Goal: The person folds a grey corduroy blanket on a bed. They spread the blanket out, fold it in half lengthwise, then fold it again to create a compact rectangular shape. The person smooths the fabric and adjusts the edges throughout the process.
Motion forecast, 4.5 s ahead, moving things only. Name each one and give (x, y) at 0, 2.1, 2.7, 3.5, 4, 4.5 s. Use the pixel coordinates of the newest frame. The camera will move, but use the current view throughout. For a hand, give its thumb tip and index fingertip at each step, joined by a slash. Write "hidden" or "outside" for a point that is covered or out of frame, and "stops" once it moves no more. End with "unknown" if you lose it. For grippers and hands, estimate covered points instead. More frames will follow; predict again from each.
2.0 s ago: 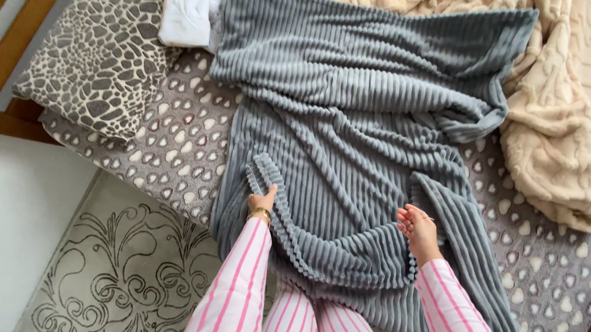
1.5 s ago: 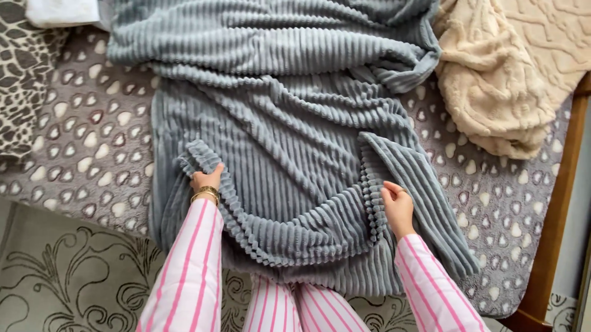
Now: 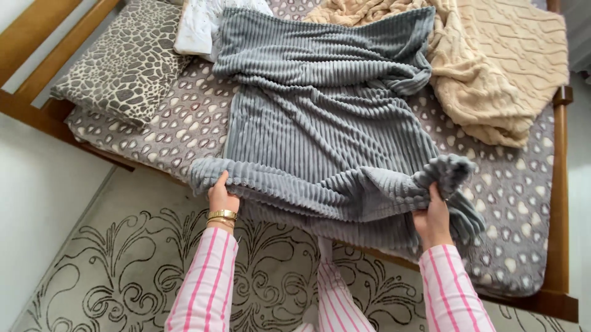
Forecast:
grey corduroy blanket: (328, 124) outside outside (291, 172) (320, 109) (320, 86)

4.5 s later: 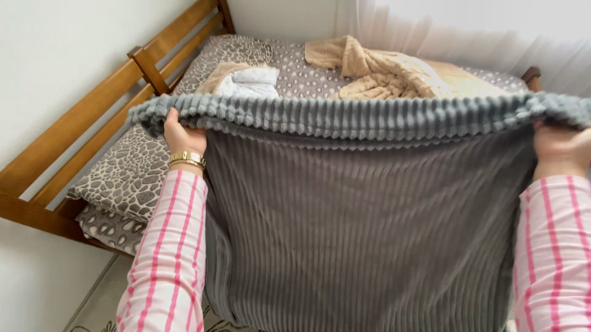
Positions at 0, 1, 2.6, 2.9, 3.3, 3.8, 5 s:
grey corduroy blanket: (360, 212) (351, 183) (336, 220) (336, 220) (336, 220) (336, 220) (336, 225)
left hand: (175, 107)/(185, 98) (230, 102)/(233, 97) (265, 175)/(264, 180) (279, 226)/(275, 225) (277, 248)/(275, 244) (288, 281)/(287, 276) outside
right hand: (588, 105)/(573, 109) (486, 100)/(474, 89) (422, 180)/(415, 183) (400, 224)/(397, 225) (404, 246)/(403, 247) (458, 309)/(454, 307) outside

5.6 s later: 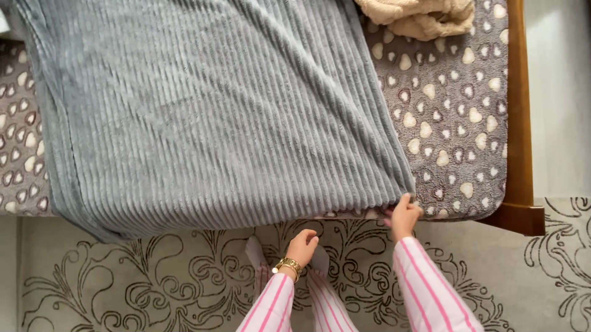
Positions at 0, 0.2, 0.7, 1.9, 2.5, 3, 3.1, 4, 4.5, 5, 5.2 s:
grey corduroy blanket: (217, 106) (223, 113) (220, 130) (154, 126) (118, 120) (132, 124) (125, 129) (117, 129) (142, 124) (185, 114) (187, 117)
left hand: (318, 238)/(316, 234) (303, 234)/(306, 234) (224, 223)/(254, 213) (76, 247)/(83, 243) (46, 247)/(40, 251) outside outside outside/(46, 273) (30, 232)/(70, 228) (34, 234)/(47, 224) (35, 229)/(46, 215)
right hand: (402, 193)/(401, 205) (346, 197)/(338, 210) (309, 191)/(308, 198) (223, 237)/(249, 258) (77, 242)/(45, 236) (71, 231)/(47, 227) (73, 230)/(51, 223) (66, 235)/(42, 233) (84, 259)/(79, 251) (310, 228)/(319, 223) (337, 219)/(350, 216)

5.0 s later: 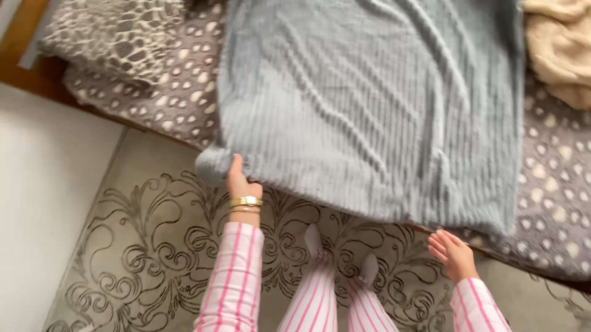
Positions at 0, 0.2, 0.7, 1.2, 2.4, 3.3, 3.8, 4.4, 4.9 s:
grey corduroy blanket: (369, 101) (362, 104) (372, 100) (386, 101) (401, 49) outside (398, 215) (375, 140) (356, 60)
left hand: (238, 155)/(240, 150) (242, 151)/(248, 144) (243, 153)/(246, 146) (241, 153)/(245, 145) (219, 51)/(226, 59) outside (116, 247)/(126, 227) (140, 129)/(126, 120) (196, 8)/(188, 7)
right hand: (437, 232)/(437, 231) (461, 233)/(464, 235) (462, 214)/(462, 210) (507, 196)/(501, 192) outside/(586, 42) unknown

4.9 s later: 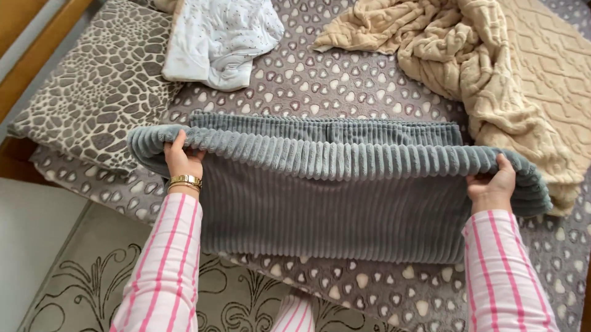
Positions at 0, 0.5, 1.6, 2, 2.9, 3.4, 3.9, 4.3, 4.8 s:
grey corduroy blanket: (332, 184) (331, 174) (317, 175) (323, 172) (332, 167) (314, 181) (337, 178) stops
left hand: (183, 132)/(175, 129) (214, 110)/(206, 107) (342, 206)/(344, 193) (373, 203)/(368, 183) (393, 202)/(388, 183) (378, 228)/(376, 208) (326, 223)/(321, 203) (274, 231)/(267, 210) (199, 203)/(187, 191)
right hand: (499, 153)/(493, 150) (459, 124)/(460, 120) (452, 176)/(457, 175) (457, 146)/(475, 144) (454, 160)/(466, 145) (460, 229)/(469, 219) (395, 194)/(395, 182) (308, 210)/(306, 210) (209, 144)/(212, 146)

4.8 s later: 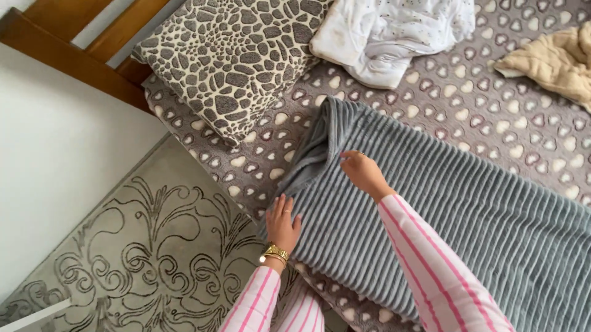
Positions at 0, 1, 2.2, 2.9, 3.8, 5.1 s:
grey corduroy blanket: (443, 231) (432, 216) (448, 235) (465, 247) (418, 227) (416, 233)
left hand: (300, 216)/(291, 197) (283, 191)/(281, 184) (342, 186)/(321, 178) (433, 225)/(407, 204) (414, 224)/(392, 203) (419, 231)/(392, 211)
right hand: (343, 163)/(342, 164) (331, 102)/(338, 94) (382, 214)/(399, 198) (509, 302)/(545, 297) outside (577, 296)/(572, 289)

